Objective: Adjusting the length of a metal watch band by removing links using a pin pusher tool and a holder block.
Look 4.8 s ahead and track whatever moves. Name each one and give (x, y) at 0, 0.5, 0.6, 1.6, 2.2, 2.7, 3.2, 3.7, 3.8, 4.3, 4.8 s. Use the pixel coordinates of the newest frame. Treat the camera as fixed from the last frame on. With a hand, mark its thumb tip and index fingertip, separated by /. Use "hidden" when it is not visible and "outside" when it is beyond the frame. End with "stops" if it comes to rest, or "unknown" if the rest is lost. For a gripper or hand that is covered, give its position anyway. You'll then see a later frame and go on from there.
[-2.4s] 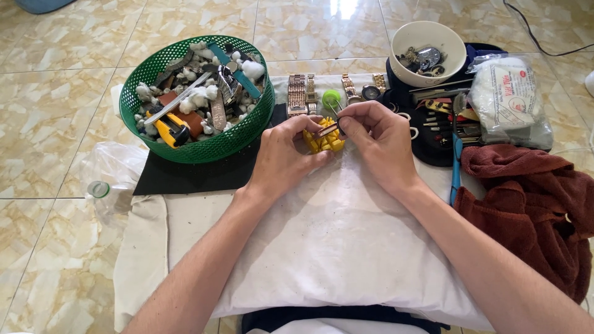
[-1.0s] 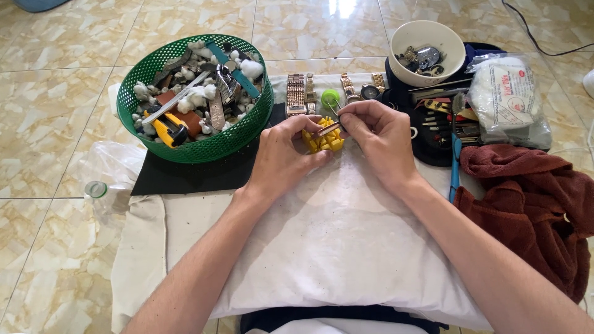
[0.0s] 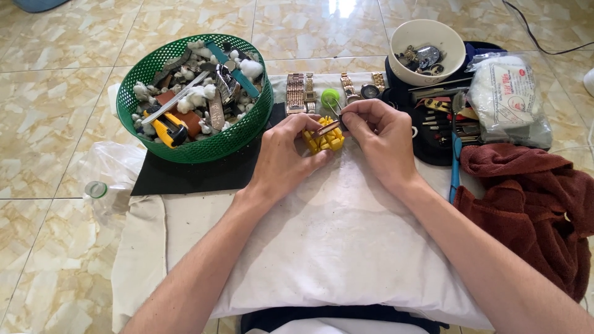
yellow holder block: (323, 137) (324, 138) (324, 138) (324, 135) (327, 142) (324, 146) (324, 146) (324, 146) (324, 146) (324, 146) (316, 151)
rose gold watch case: (328, 127) (320, 126) (321, 126) (320, 112) (320, 114) (321, 113) (318, 112) (319, 114) (319, 113) (316, 103) (316, 107)
left hand: (333, 153)/(321, 125) (334, 153)/(320, 124) (333, 155)/(319, 125) (323, 142)/(317, 131) (329, 156)/(315, 143) (312, 127)/(305, 126) (314, 118)/(316, 90) (307, 128)/(313, 103) (308, 129)/(314, 104) (315, 120)/(306, 93) (320, 127)/(302, 101)
right hand: (344, 117)/(340, 111) (352, 112)/(348, 108) (352, 112)/(349, 109) (349, 119)/(347, 116) (351, 118)/(349, 115) (352, 118)/(346, 118) (352, 120)/(348, 118) (352, 121)/(347, 119) (352, 121)/(347, 119) (345, 123)/(338, 119) (340, 145)/(330, 147)

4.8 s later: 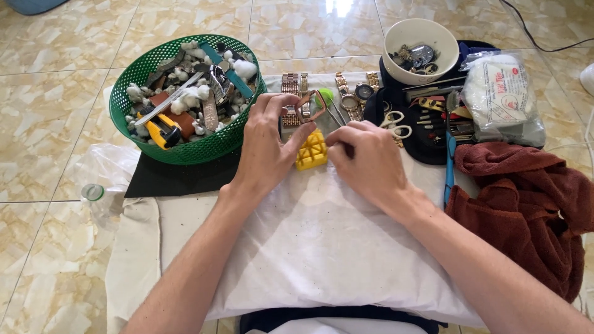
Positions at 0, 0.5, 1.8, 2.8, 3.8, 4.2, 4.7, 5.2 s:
yellow holder block: (311, 150) (295, 146) stops
rose gold watch case: (311, 107) (315, 112) (328, 124) (324, 124) (323, 122) (319, 121) (315, 131) (305, 124)
left hand: (315, 126)/(297, 101) (324, 130)/(299, 109) (324, 135)/(319, 125) (321, 130)/(318, 122) (324, 145)/(328, 131) (321, 148)/(324, 127) (323, 142)/(323, 130) (325, 144)/(314, 128)
right hand: (336, 145)/(326, 147) (337, 129)/(332, 120) (340, 128)/(336, 118) (329, 133)/(330, 119) (324, 135)/(327, 120) (325, 139)/(326, 121) (329, 134)/(328, 122) (340, 121)/(334, 113)

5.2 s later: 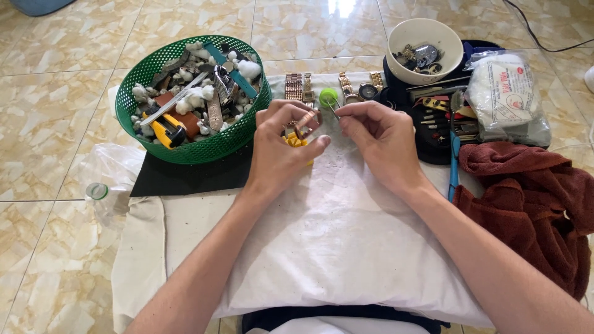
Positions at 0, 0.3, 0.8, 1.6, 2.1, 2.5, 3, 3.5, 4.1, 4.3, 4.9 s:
yellow holder block: (297, 146) (297, 146) (295, 152) (317, 145) stops
rose gold watch case: (307, 123) (297, 118) (291, 115) (305, 119) (323, 124) (325, 122) (319, 127) stops
small dark pin pusher tool: hidden hidden hidden hidden hidden hidden hidden (336, 125) (347, 116) (343, 120) (334, 121)
left hand: (327, 143)/(316, 127) (316, 133)/(309, 121) (294, 132)/(302, 126) (304, 133)/(315, 131) (320, 136)/(334, 133) (325, 129)/(331, 127) (321, 139)/(318, 130) (324, 137)/(319, 128) (330, 139)/(322, 127) (331, 138)/(322, 129) (330, 139)/(322, 134)
right hand: (342, 121)/(335, 113) (323, 160)/(313, 136) (314, 160)/(309, 153) (334, 162)/(323, 140) (339, 137)/(335, 119) (339, 134)/(332, 122) (338, 134)/(330, 120) (343, 122)/(339, 114) (351, 114)/(350, 106) (350, 120)/(342, 111) (340, 121)/(337, 110)

